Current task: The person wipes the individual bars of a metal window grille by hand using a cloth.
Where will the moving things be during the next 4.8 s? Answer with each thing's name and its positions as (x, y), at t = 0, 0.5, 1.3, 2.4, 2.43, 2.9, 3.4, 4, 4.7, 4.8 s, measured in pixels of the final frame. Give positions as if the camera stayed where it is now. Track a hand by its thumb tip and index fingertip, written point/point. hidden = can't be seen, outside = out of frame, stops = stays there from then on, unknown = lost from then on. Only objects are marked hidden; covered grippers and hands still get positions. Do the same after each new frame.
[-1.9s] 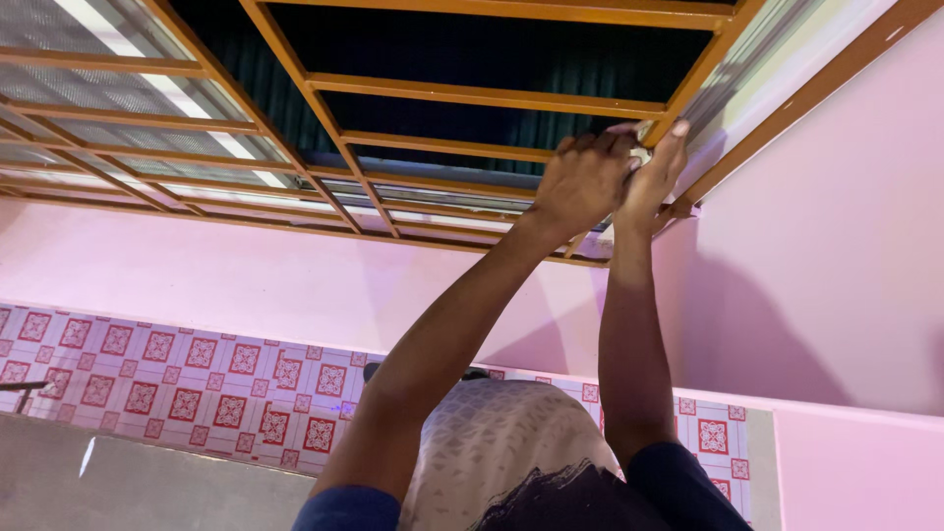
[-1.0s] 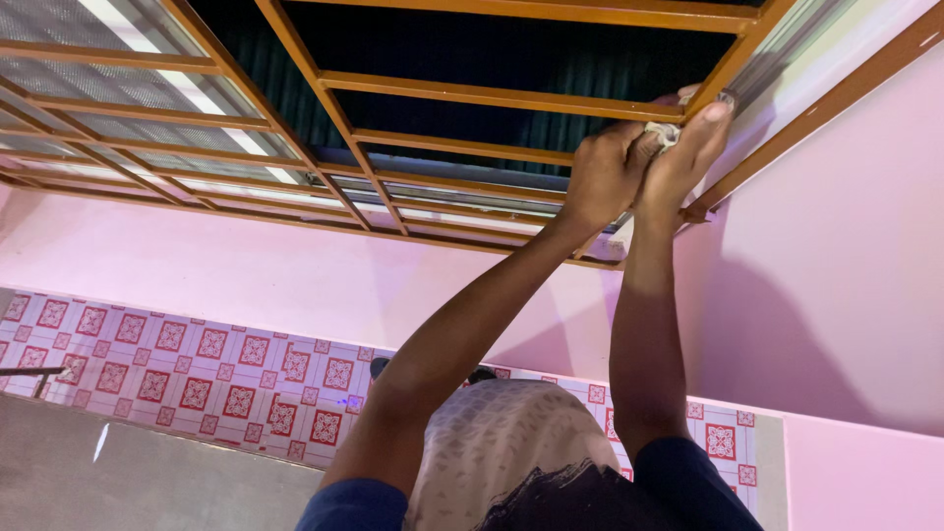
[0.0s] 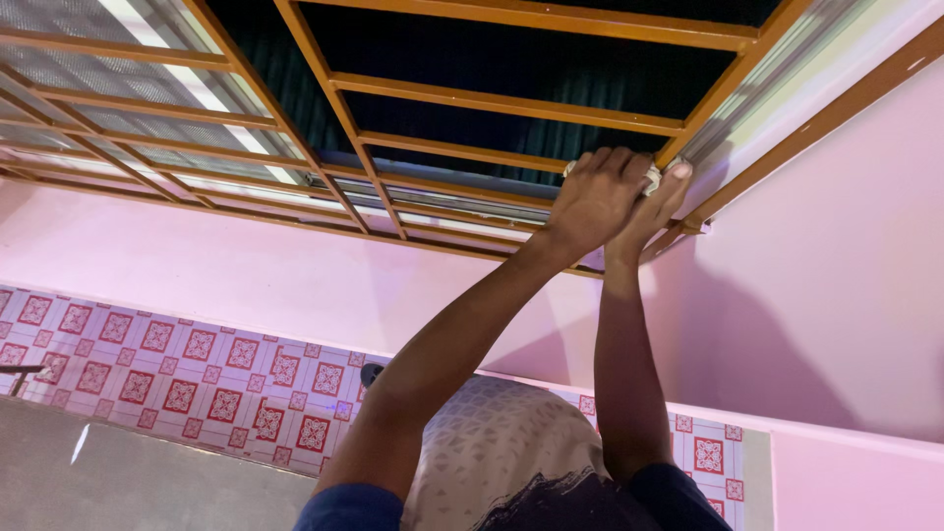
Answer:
crumpled white cloth: (649, 178) (647, 193) (605, 195) (464, 161) (466, 160) (453, 161) (354, 161) (383, 169) (564, 175) (562, 172)
left hand: (642, 187)/(643, 160) (642, 202)/(643, 173) (584, 209)/(600, 168) (460, 162)/(462, 141) (459, 163)/(461, 142) (447, 167)/(450, 145) (347, 167)/(351, 145) (376, 185)/(373, 155) (556, 197)/(562, 155) (553, 196)/(557, 160)
right hand: (685, 172)/(658, 161) (679, 191)/(672, 164) (589, 205)/(644, 177) (460, 163)/(478, 155) (459, 162)/(478, 155) (449, 167)/(471, 163) (348, 173)/(369, 154) (384, 189)/(392, 145) (556, 181)/(566, 159) (552, 181)/(564, 159)

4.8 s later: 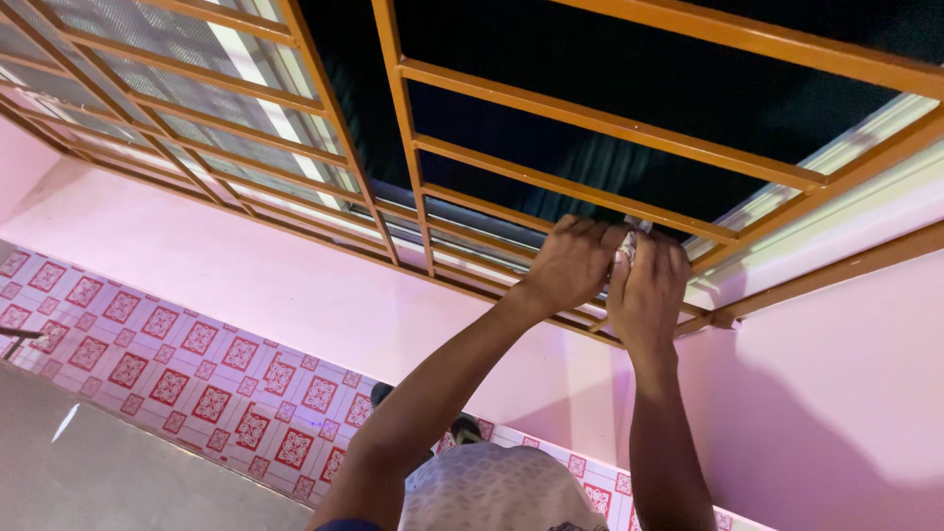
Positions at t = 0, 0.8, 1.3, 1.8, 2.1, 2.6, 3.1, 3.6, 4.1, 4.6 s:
crumpled white cloth: (628, 243) (575, 245) (452, 234) (460, 211) (460, 226) (490, 244) (643, 303) (706, 303) stops
left hand: (612, 264)/(623, 230) (564, 261)/(582, 229) (428, 241)/(433, 213) (450, 203)/(462, 177) (446, 223)/(452, 199) (494, 245)/(455, 214) (625, 302)/(648, 257) (699, 271)/(709, 263) (707, 316)/(695, 282) (707, 323)/(703, 296)
right hand: (619, 252)/(633, 232) (575, 273)/(587, 216) (469, 251)/(475, 199) (474, 228)/(486, 207) (463, 246)/(461, 225) (504, 265)/(500, 245) (652, 331)/(663, 298) (732, 311)/(743, 298) (738, 317)/(754, 299) (687, 326)/(726, 303)

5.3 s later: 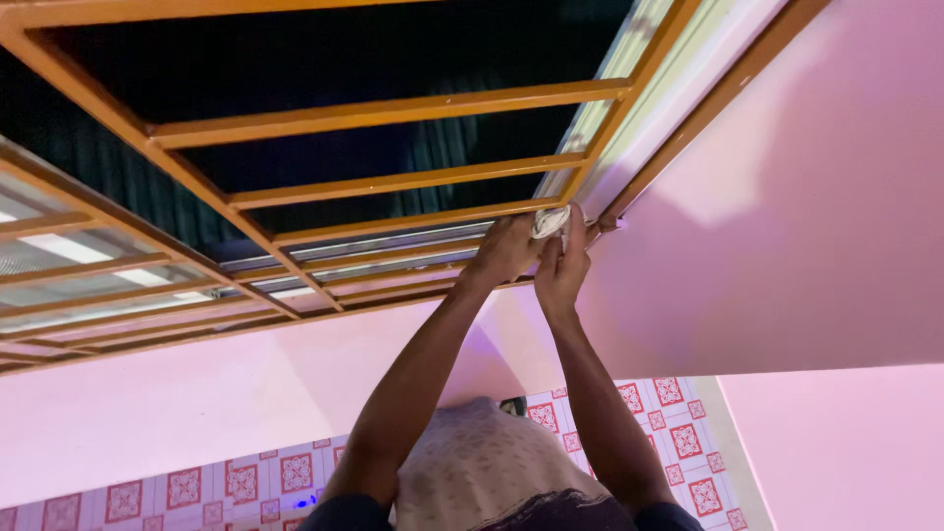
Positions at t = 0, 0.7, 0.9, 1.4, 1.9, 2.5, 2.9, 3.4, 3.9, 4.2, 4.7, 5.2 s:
crumpled white cloth: (550, 223) (437, 246) (361, 258) (231, 277) (243, 276) (245, 288) (203, 286) (259, 275) (261, 272) (285, 266) (492, 239) (577, 224)
left hand: (550, 230)/(547, 211) (425, 268)/(424, 230) (357, 287)/(348, 252) (207, 290)/(194, 265) (226, 278)/(226, 261) (233, 303)/(205, 278) (196, 297)/(172, 275) (257, 281)/(197, 263) (256, 286)/(216, 261) (301, 288)/(268, 266) (482, 249)/(476, 221) (569, 238)/(564, 199)
right hand: (558, 234)/(574, 202) (458, 260)/(453, 231) (390, 267)/(379, 243) (258, 281)/(250, 254) (267, 284)/(262, 275) (262, 287)/(250, 270) (212, 296)/(211, 290) (317, 274)/(318, 264) (307, 276)/(280, 255) (338, 272)/(317, 255) (513, 258)/(506, 241) (604, 234)/(604, 221)

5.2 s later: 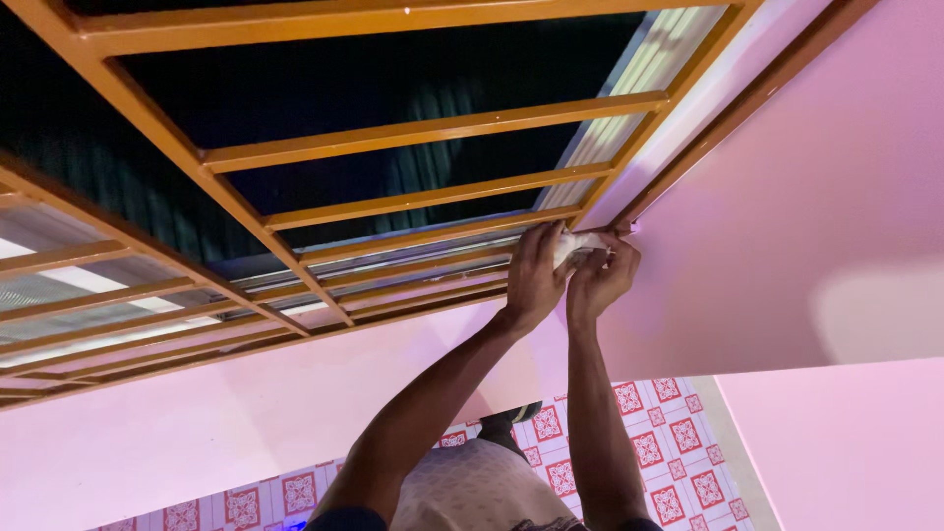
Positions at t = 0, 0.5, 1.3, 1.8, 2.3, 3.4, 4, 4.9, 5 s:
crumpled white cloth: (575, 245) (615, 237) (556, 246) (550, 253) (363, 279) (278, 294) (165, 307) outside outside
left hand: (568, 259)/(562, 220) (607, 242)/(613, 213) (540, 269)/(557, 238) (534, 273)/(534, 242) (357, 317)/(356, 286) (267, 312)/(257, 287) (143, 323)/(123, 308) outside outside
right hand: (603, 254)/(602, 241) (617, 248)/(622, 244) (560, 254)/(566, 247) (555, 264)/(559, 254) (383, 284)/(376, 268) (297, 294)/(291, 284) (195, 331)/(183, 314) outside outside

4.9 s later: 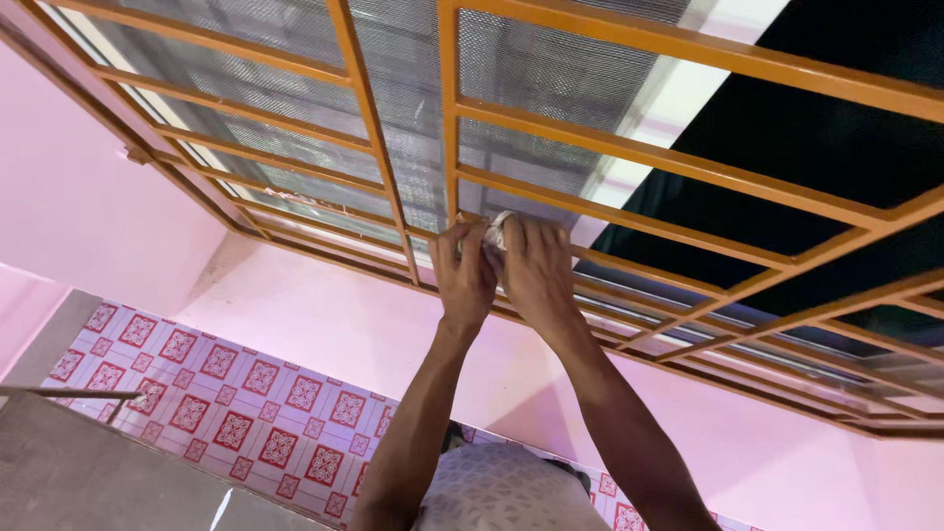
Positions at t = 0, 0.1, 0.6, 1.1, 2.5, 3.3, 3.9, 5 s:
crumpled white cloth: (496, 233) (469, 231) (477, 251) (487, 253) (773, 325) (940, 333) (927, 312) (646, 263)
left hand: (482, 248)/(485, 222) (459, 242)/(463, 220) (448, 207)/(476, 204) (475, 232)/(483, 231) (896, 296)/(844, 271) outside/(925, 311) (874, 321)/(881, 295) (604, 220)/(654, 224)
right hand: (499, 250)/(507, 224) (479, 244)/(485, 224) (473, 250)/(489, 234) (501, 262)/(511, 243) (832, 312)/(853, 297) (938, 338)/(933, 310) (909, 331)/outside (659, 286)/(685, 246)

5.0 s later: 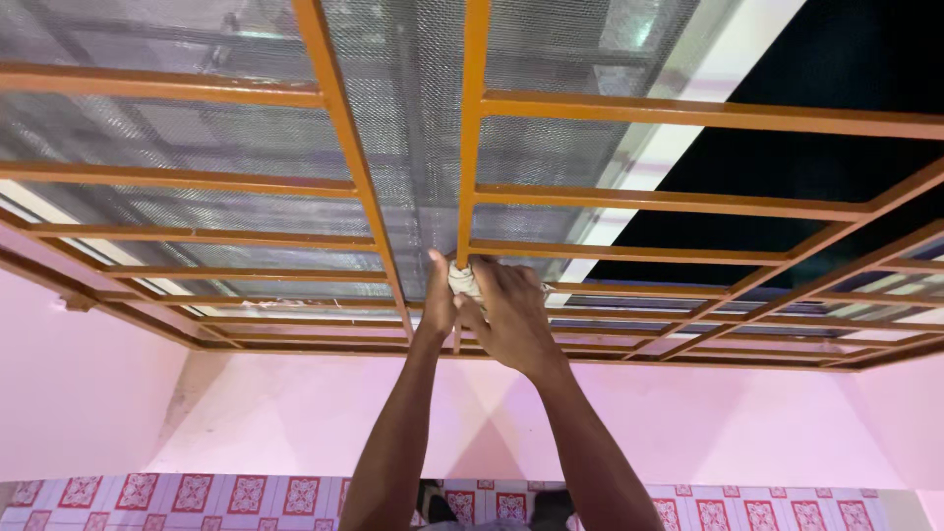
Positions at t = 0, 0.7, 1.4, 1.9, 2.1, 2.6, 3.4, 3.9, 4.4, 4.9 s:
crumpled white cloth: (465, 282) (510, 285) (721, 287) (770, 279) (756, 286) (803, 291) (694, 270) (562, 279) (538, 233) (700, 233)
left hand: (428, 252)/(480, 246) (516, 284)/(456, 261) (735, 294)/(708, 256) (827, 284)/(786, 274) (822, 293)/(777, 284) (833, 293)/(806, 266) (681, 283)/(673, 251) (538, 304)/(538, 279) (514, 228)/(497, 190) (705, 235)/(695, 193)
right hand: (463, 300)/(472, 261) (526, 299)/(530, 285) (724, 299)/(744, 289) (816, 284)/(795, 267) (804, 296)/(771, 276) (808, 293)/(818, 276) (685, 279)/(703, 261) (562, 301)/(558, 288) (552, 242)/(546, 229) (725, 247)/(724, 240)

